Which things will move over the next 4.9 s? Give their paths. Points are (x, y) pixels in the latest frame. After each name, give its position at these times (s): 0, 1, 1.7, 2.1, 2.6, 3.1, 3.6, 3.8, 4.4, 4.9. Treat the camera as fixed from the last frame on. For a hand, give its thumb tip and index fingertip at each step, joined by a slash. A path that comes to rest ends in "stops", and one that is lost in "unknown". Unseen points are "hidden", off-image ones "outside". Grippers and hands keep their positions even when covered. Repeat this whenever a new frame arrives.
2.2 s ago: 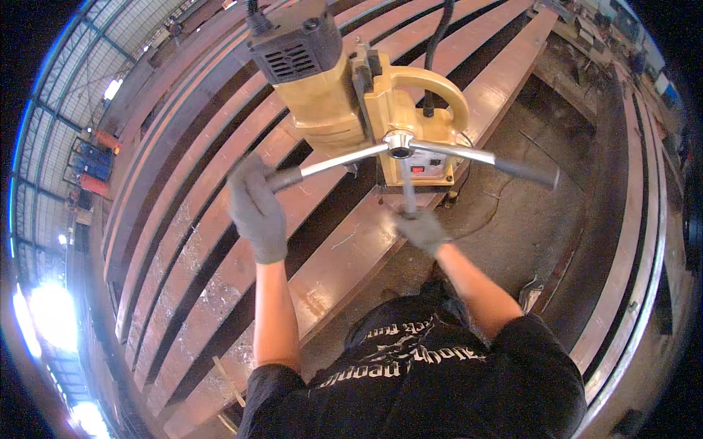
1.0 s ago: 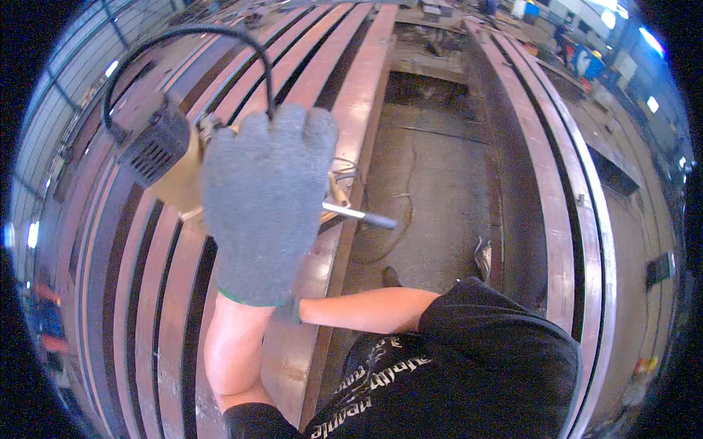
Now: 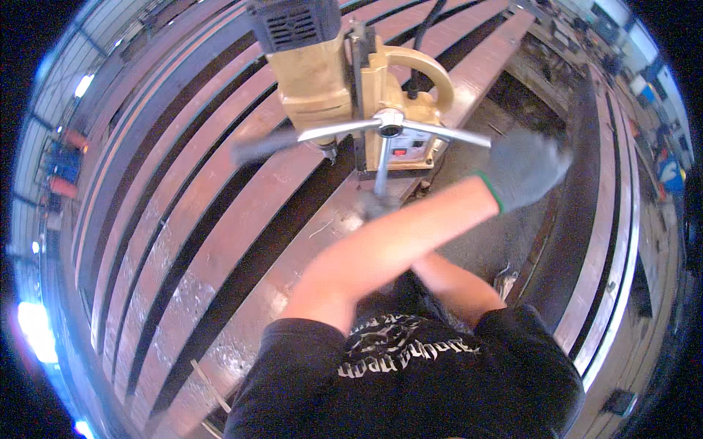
three-spoke drill feed handle: (389, 123) (368, 148) (394, 123) (392, 127) (385, 120) (391, 122) (395, 123) (385, 129) (384, 125) (380, 121)
left hand: (542, 171)/(540, 164) (328, 201)/(331, 202) (550, 138)/(543, 133) (508, 195)/(504, 193) (257, 169)/(267, 169) (396, 184)/(398, 189) (541, 139)/(511, 113) (477, 194)/(472, 188) (531, 106)/(503, 90) (264, 186)/(278, 181)
right hand: (372, 189)/(371, 197) (293, 127)/(296, 118) (427, 192)/(420, 186) (323, 203)/(315, 210) (542, 107)/(532, 108) (248, 179)/(250, 172) (436, 202)/(435, 199) (347, 222)/(340, 219) (453, 184)/(467, 167) (545, 79)/(519, 49)

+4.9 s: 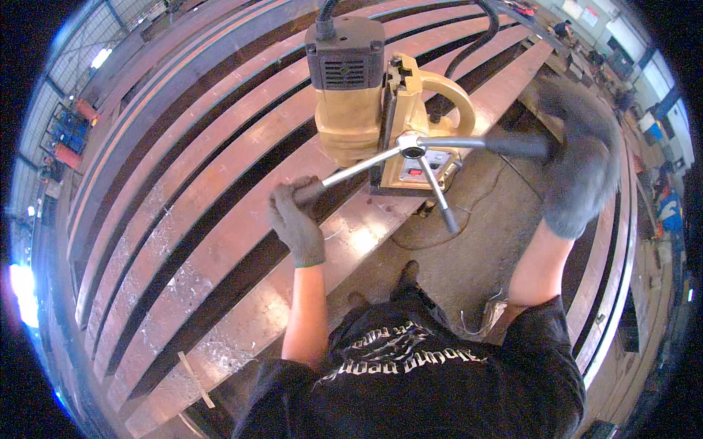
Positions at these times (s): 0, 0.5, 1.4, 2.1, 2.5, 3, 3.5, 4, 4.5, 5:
three-spoke drill feed handle: (411, 144) (416, 142) (413, 143) (419, 138) (422, 138) (421, 145) (424, 151) (407, 152) (429, 137) (415, 150)
left hand: (283, 188)/(297, 185) (294, 127)/(307, 133) (573, 139)/(536, 143) (551, 143)/(522, 137) (305, 164)/(338, 175) (388, 241)/(380, 238) (434, 175)/(402, 130) (506, 211)/(497, 210) (411, 116)/(405, 118) (266, 200)/(287, 225)
right hand: (566, 129)/(547, 99) (543, 186)/(538, 177) (389, 55)/(382, 44) (389, 7)/(395, 3) (517, 173)/(524, 140) (311, 186)/(310, 174) (526, 187)/(518, 182) (399, 240)/(392, 233) (555, 112)/(545, 82) (493, 100)/(453, 60)

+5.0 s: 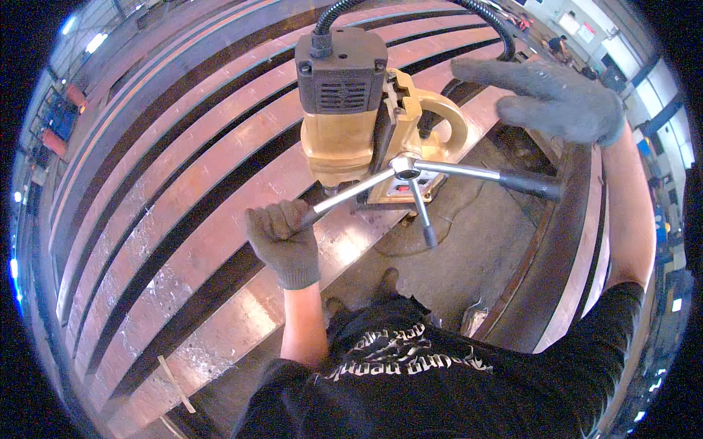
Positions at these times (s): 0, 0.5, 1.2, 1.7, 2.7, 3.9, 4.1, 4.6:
three-spoke drill feed handle: (405, 166) (398, 172) (404, 171) (404, 162) (393, 178) (413, 167) (409, 166) (344, 150)
left hand: (249, 209)/(270, 236) (293, 229)/(303, 249) (291, 221)/(302, 243) (551, 149)/(521, 150) (385, 237)/(388, 237) (324, 210)/(313, 216) (325, 213)/(320, 220) (320, 220)/(309, 227)
right hand: (495, 126)/(456, 79) (387, 83)/(389, 64) (375, 37)/(378, 34) (428, 226)/(434, 220) (272, 198)/(273, 191) (412, 251)/(415, 247) (412, 268)/(421, 263) (498, 307)/(504, 304)

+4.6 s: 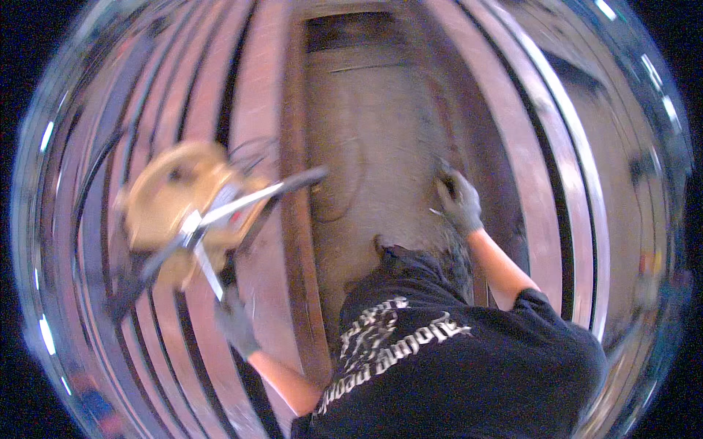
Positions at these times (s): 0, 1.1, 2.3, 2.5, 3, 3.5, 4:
three-spoke drill feed handle: (192, 227) (140, 283) (185, 249) (201, 246) (209, 250) (203, 245) (202, 240)
small metal cup: hidden (546, 119) (70, 246) (85, 207) (99, 201) (98, 213) (99, 205)
left hand: (231, 286)/(234, 294) (182, 320)/(189, 327) (208, 338)/(207, 336) (219, 341)/(214, 337) (220, 343)/(215, 338) (218, 340)/(213, 336) (219, 338)/(213, 333)
right hand: (441, 185)/(445, 176) (543, 114)/(549, 114) (88, 251)/(71, 222) (83, 246)/(75, 205) (85, 250)/(70, 214) (89, 253)/(66, 229) (89, 246)/(71, 215)

